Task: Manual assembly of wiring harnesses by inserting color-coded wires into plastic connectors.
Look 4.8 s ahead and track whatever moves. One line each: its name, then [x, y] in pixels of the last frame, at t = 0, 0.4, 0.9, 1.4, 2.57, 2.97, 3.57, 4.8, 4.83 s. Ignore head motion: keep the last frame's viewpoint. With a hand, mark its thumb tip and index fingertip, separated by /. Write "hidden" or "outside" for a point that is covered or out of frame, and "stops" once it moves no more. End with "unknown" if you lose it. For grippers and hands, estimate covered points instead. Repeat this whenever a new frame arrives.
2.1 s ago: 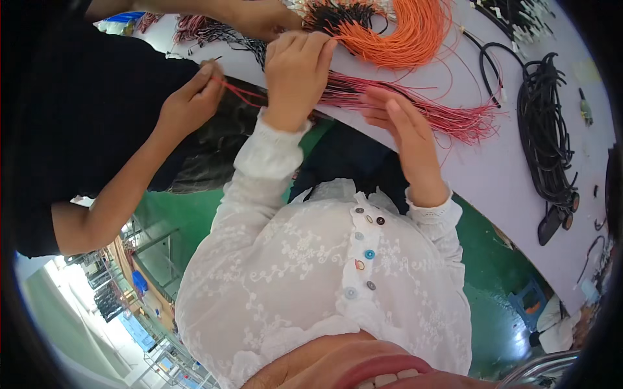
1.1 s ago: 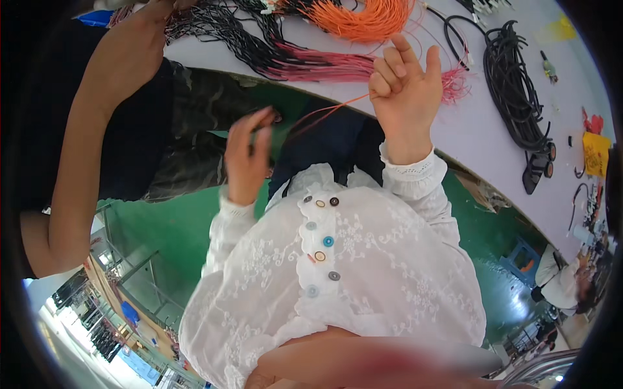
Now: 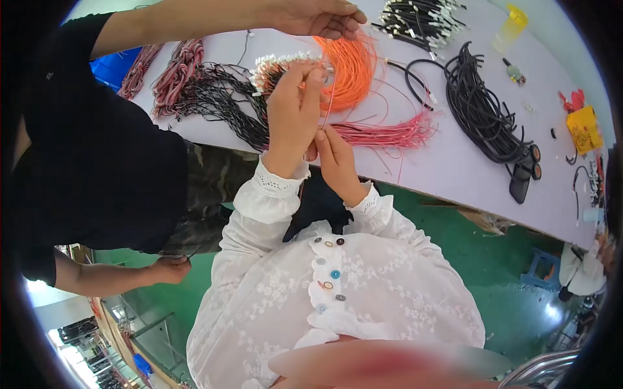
orange and red wire bunch with black ends: [328, 109] [368, 118] [383, 126] [382, 149] [367, 144] [346, 125] [356, 127] [360, 134] [361, 134]
black sleeve tube: hidden hidden hidden hidden hidden [544, 67] [414, 119] [407, 142] [407, 143]
left hand: [316, 74]/[320, 75] [363, 111]/[373, 118] [371, 134]/[373, 130] [370, 158]/[373, 154] [364, 149]/[367, 142] [337, 132]/[340, 129] [343, 136]/[346, 132] [351, 144]/[353, 132] [351, 145]/[353, 133]
right hand: [317, 133]/[309, 141] [336, 181]/[331, 172] [398, 137]/[388, 121] [391, 144]/[380, 138] [456, 111]/[457, 107] [554, 83]/[553, 76] [412, 122]/[404, 115] [387, 138]/[385, 126] [388, 139]/[385, 126]

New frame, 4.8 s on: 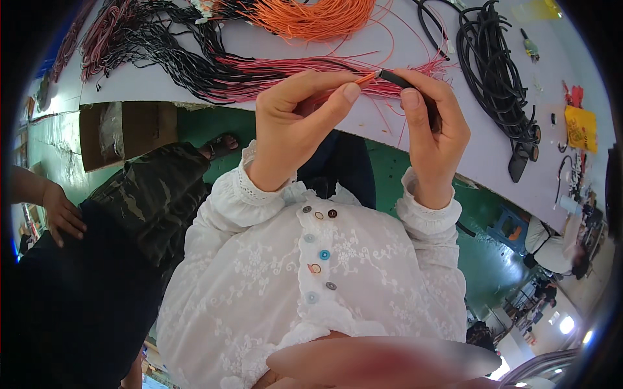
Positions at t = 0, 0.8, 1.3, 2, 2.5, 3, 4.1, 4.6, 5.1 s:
orange and red wire bunch with black ends: [365, 78] [365, 101] [365, 95] [365, 94] [363, 102] [279, 124] [356, 121] [358, 135] [363, 135]
black sleeve tube: [428, 102] [406, 95] [401, 99] [434, 118] [410, 111] [396, 126] [421, 146] [429, 151] [426, 149]
left hand: [350, 91]/[353, 74] [348, 106]/[350, 100] [350, 100]/[351, 91] [330, 100]/[349, 87] [345, 105]/[349, 99] [358, 127]/[371, 79] [320, 135]/[330, 125] [323, 146]/[335, 130] [340, 145]/[348, 131]
right hand: [402, 91]/[400, 73] [411, 103]/[404, 84] [408, 107]/[401, 88] [407, 110]/[394, 92] [399, 116]/[393, 94] [380, 127]/[372, 110] [401, 141]/[389, 116] [410, 143]/[391, 127] [400, 142]/[386, 125]

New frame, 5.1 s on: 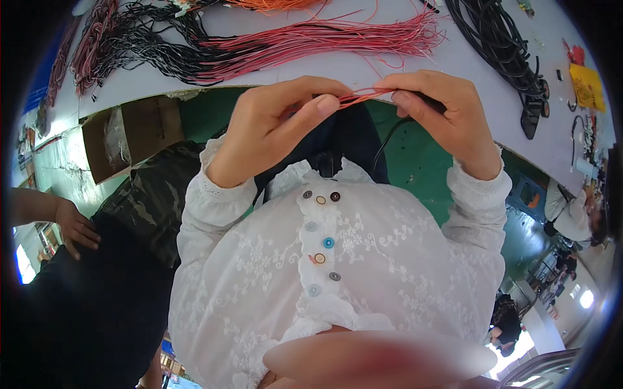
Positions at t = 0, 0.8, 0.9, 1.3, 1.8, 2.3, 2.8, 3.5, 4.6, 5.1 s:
orange and red wire bunch with black ends: [358, 95] [378, 98] [279, 104] [364, 95] [351, 97] [360, 92] [359, 93] [366, 97] [352, 79] hidden
black sleeve tube: [430, 103] [423, 106] [416, 107] [425, 106] [423, 108] [427, 107] [428, 111] [434, 107] [430, 104] [389, 129]
left hand: [334, 108]/[342, 93] [374, 94]/[368, 94] [375, 100]/[371, 95] [338, 101]/[339, 95] [330, 108]/[332, 96] [331, 106]/[336, 98] [330, 104]/[341, 87] [332, 109]/[350, 88] [323, 82]/[328, 72] [347, 70]/[351, 62]
right hand: [400, 98]/[382, 82] [386, 104]/[379, 88] [386, 102]/[379, 87] [400, 104]/[395, 89] [393, 106]/[388, 94] [403, 101]/[392, 87] [401, 103]/[383, 84] [405, 103]/[389, 89] [405, 98]/[392, 76] [397, 85]/[386, 67]

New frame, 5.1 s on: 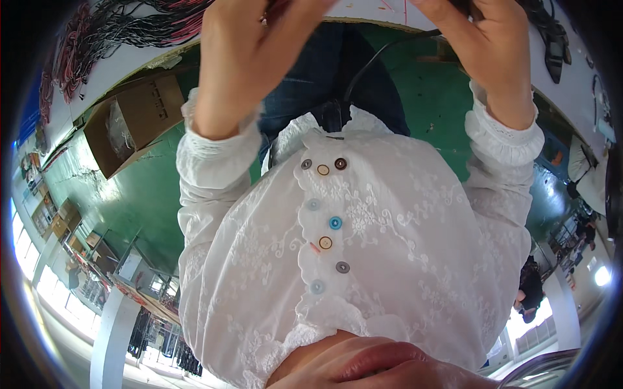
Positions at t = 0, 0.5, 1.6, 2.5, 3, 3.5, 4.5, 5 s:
orange and red wire bunch with black ends: hidden hidden outside [339, 6] outside outside outside outside
black sleeve tube: [399, 42] [397, 48] [448, 8] [438, 9] [434, 3] [436, 1] [435, 6] [387, 46]
left hand: outside outside [333, 7]/[352, 12] [338, 12]/outside [340, 5]/outside [338, 10]/outside outside outside
right hand: outside outside [406, 1]/outside [395, 10]/outside [377, 1]/outside outside outside [426, 1]/outside

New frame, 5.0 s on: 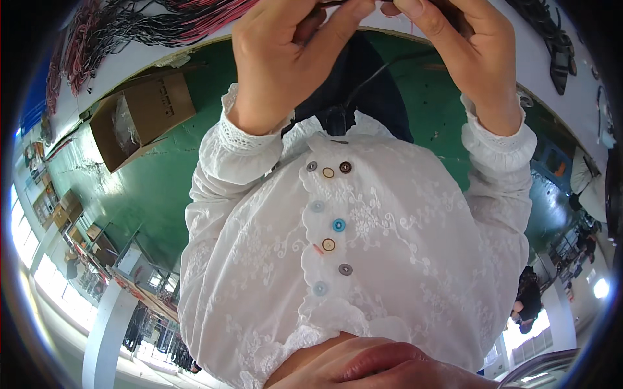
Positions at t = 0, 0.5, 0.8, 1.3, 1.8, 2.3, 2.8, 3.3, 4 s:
orange and red wire bunch with black ends: [331, 4] [307, 0] outside outside [324, 41] [329, 65] [347, 58] [350, 50] [340, 46]
black sleeve tube: [399, 59] [410, 71] [405, 14] outside outside outside outside outside outside
left hand: [379, 3]/outside outside [275, 4]/outside outside [324, 47]/[341, 52] [324, 69]/[343, 78] [346, 58]/[355, 67] [344, 60]/[352, 57] [339, 51]/[341, 45]
right hand: [440, 15]/outside outside [422, 23]/[402, 3] outside [379, 1]/outside [361, 30]/[348, 28] [375, 25]/[362, 20] [384, 20]/[371, 14] [372, 26]/[358, 17]

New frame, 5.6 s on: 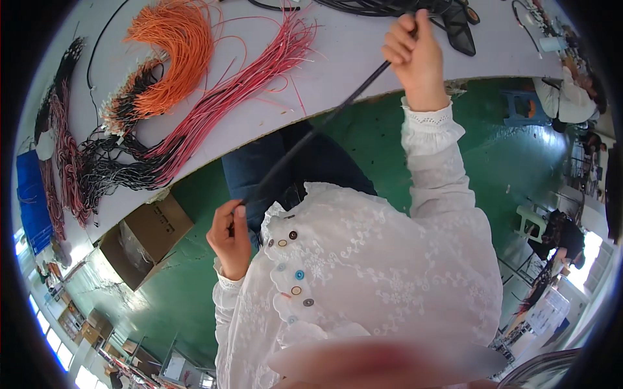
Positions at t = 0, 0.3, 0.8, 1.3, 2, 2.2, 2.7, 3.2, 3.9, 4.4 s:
orange and red wire bunch with black ends: [240, 204] [232, 204] [221, 184] [257, 170] [256, 165] [257, 166] [249, 172] [246, 175] [235, 164] [190, 179]
black sleeve tube: [336, 112] [316, 115] [301, 97] [295, 56] [294, 61] [294, 61] [300, 55] [302, 59] [258, 70] [252, 115]
left hand: [239, 205]/[237, 200] [232, 206]/[231, 202] [222, 187]/[221, 183] [255, 169]/[254, 166] [255, 171]/[256, 165] [258, 170]/[258, 164] [248, 177]/[253, 170] [247, 176]/[249, 171] [236, 166]/[227, 162] [245, 143]/[232, 136]
right hand: [420, 11]/[410, 30] [399, 3]/[399, 26] outside/[402, 10] [276, 142]/[268, 146] [265, 137]/[258, 136] [264, 140]/[257, 140] [256, 144]/[251, 144] [254, 152]/[248, 149] [258, 122]/[252, 111] [261, 103]/[242, 105]

